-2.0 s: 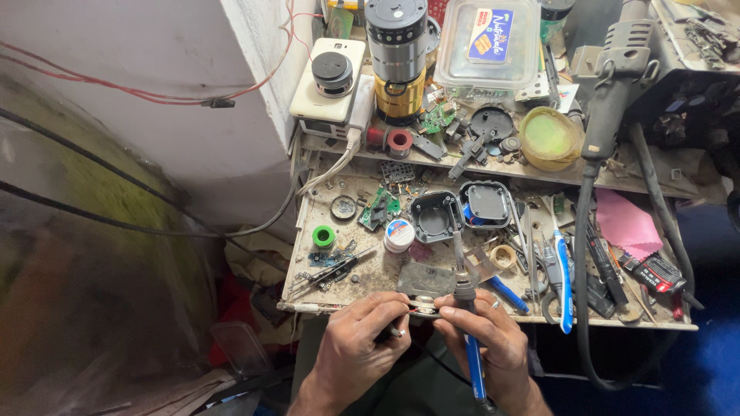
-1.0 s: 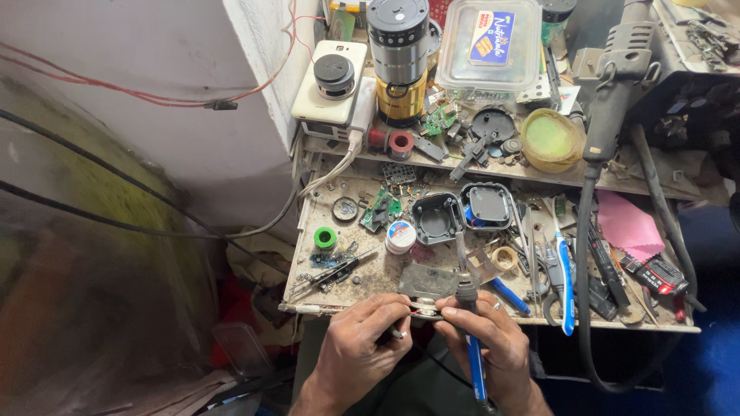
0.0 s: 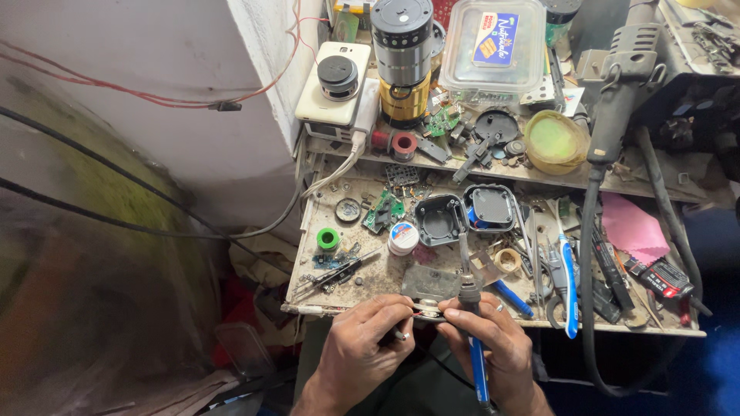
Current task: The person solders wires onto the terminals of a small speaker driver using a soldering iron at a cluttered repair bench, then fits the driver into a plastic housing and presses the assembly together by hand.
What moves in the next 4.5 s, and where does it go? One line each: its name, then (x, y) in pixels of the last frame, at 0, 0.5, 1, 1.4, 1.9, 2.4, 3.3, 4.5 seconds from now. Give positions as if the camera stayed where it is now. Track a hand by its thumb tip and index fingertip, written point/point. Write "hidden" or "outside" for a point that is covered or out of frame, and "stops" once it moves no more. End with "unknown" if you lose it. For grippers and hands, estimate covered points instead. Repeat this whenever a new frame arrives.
blue soldering iron: (473, 326) (473, 326) (473, 326) (472, 326) (471, 324) (468, 328) (458, 322) (496, 327)
right hand: (439, 327)/(451, 308) (438, 327)/(451, 309) (438, 327)/(451, 309) (438, 328)/(450, 308) (438, 328)/(451, 306) (434, 325)/(448, 310) (425, 322)/(438, 310) (477, 341)/(487, 303)

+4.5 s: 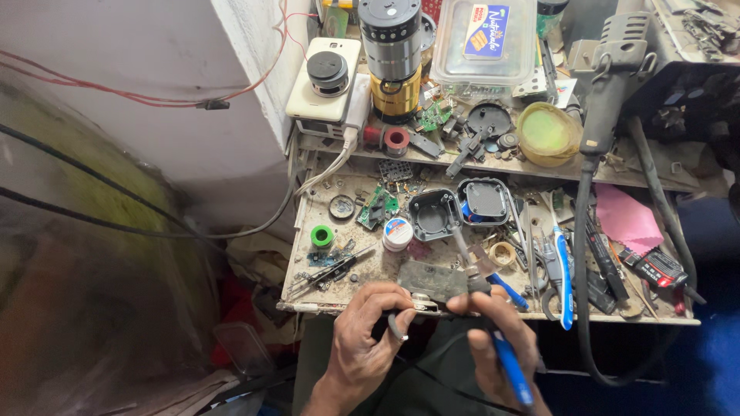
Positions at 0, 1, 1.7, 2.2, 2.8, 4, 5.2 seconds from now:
blue soldering iron: (491, 320) (450, 268) (420, 265) (425, 263) (540, 301) (541, 325) (541, 332)
right hand: (473, 334)/(482, 296) (422, 272)/(418, 245) (394, 271)/(386, 246) (398, 267)/(393, 239) (547, 301)/(531, 283) (530, 324)/(521, 307) (523, 332)/(515, 313)

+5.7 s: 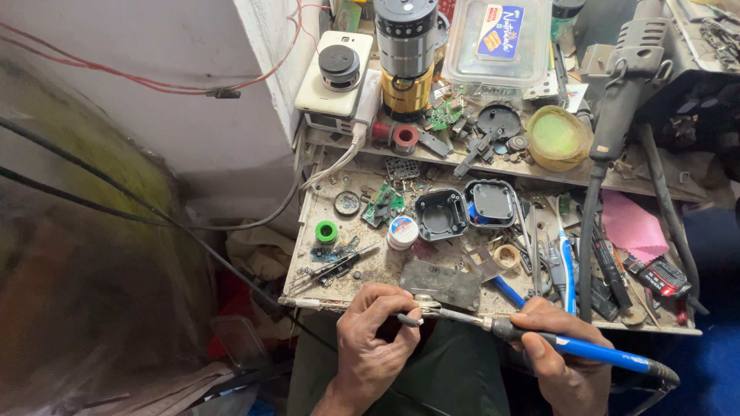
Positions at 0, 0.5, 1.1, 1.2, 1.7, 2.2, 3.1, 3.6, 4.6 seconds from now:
blue soldering iron: (543, 339) (564, 331) (553, 335) (553, 334) (530, 328) (499, 315) (484, 304) stops
right hand: (526, 342)/(517, 320) (561, 335)/(549, 312) (551, 343)/(537, 321) (551, 339)/(536, 320) (505, 317)/(512, 307) (453, 326)/(473, 300) (436, 319)/(456, 294) stops

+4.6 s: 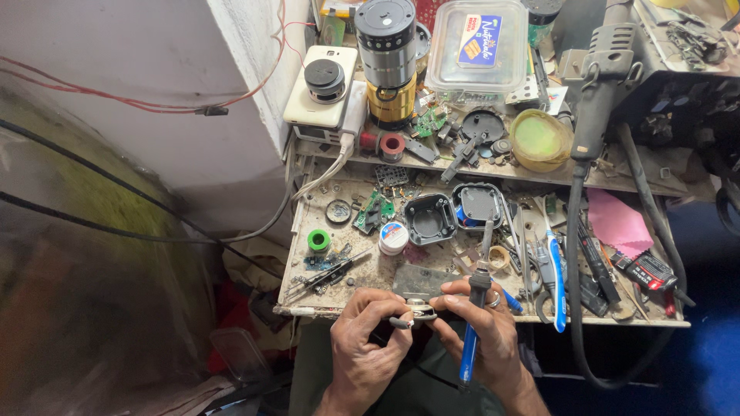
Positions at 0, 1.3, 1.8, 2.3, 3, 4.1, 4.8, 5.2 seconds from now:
blue soldering iron: (476, 306) (478, 309) (478, 308) (493, 308) (502, 301) (529, 319) stops
small round speaker driver: (420, 311) (419, 322) (420, 321) (425, 326) (419, 303) (427, 282) stops
short grey cable: (397, 322) (413, 357) (416, 356) (424, 361) hidden hidden hidden hidden
left hand: (410, 320)/(406, 309) (410, 358)/(415, 351) (390, 356)/(391, 349) (402, 352)/(397, 328) (406, 299)/(405, 292) (419, 317)/(422, 296) (423, 310)/(427, 292) (428, 307)/(426, 296)
right hand: (432, 322)/(448, 299) (438, 329)/(451, 307) (438, 327)/(452, 306) (437, 333)/(468, 308) (454, 315)/(481, 287) (473, 323)/(504, 308) stops

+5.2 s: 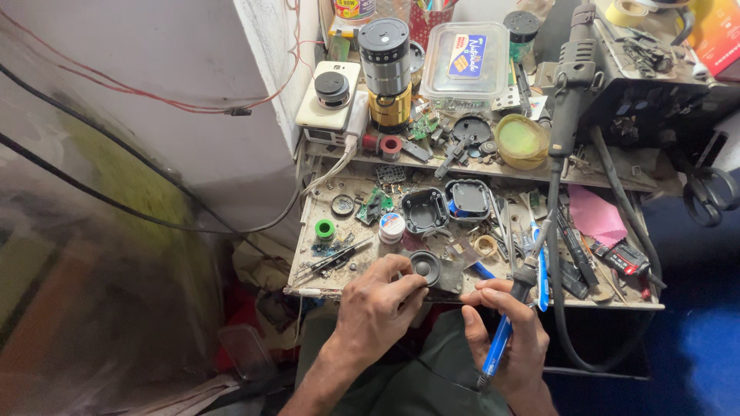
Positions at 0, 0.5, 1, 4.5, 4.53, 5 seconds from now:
blue soldering iron: (517, 300) (515, 299) (451, 302) hidden hidden hidden
left hand: (423, 293)/(422, 281) (411, 301)/(422, 275) (414, 379)/(406, 365) unknown
right hand: (464, 306)/(490, 289) (464, 307)/(489, 289) (433, 315)/(422, 291) unknown

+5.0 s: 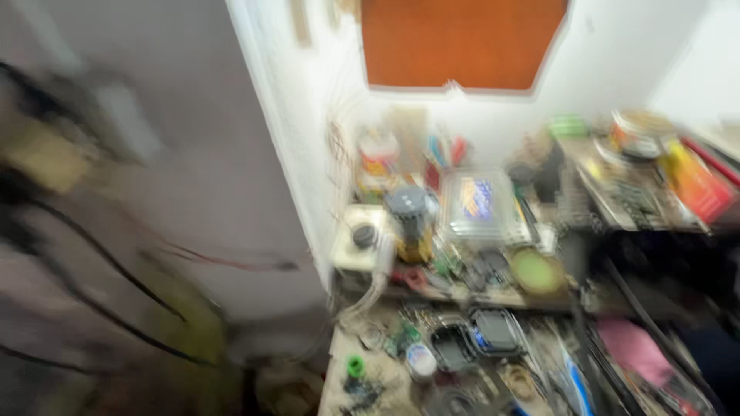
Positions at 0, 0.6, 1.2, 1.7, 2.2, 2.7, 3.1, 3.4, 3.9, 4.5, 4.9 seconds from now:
short grey cable: hidden hidden hidden hidden hidden hidden hidden hidden (483, 404) (490, 394) (490, 387)
metal tweezers: hidden hidden (609, 367) outside outside outside outside (555, 391) (549, 393) stops

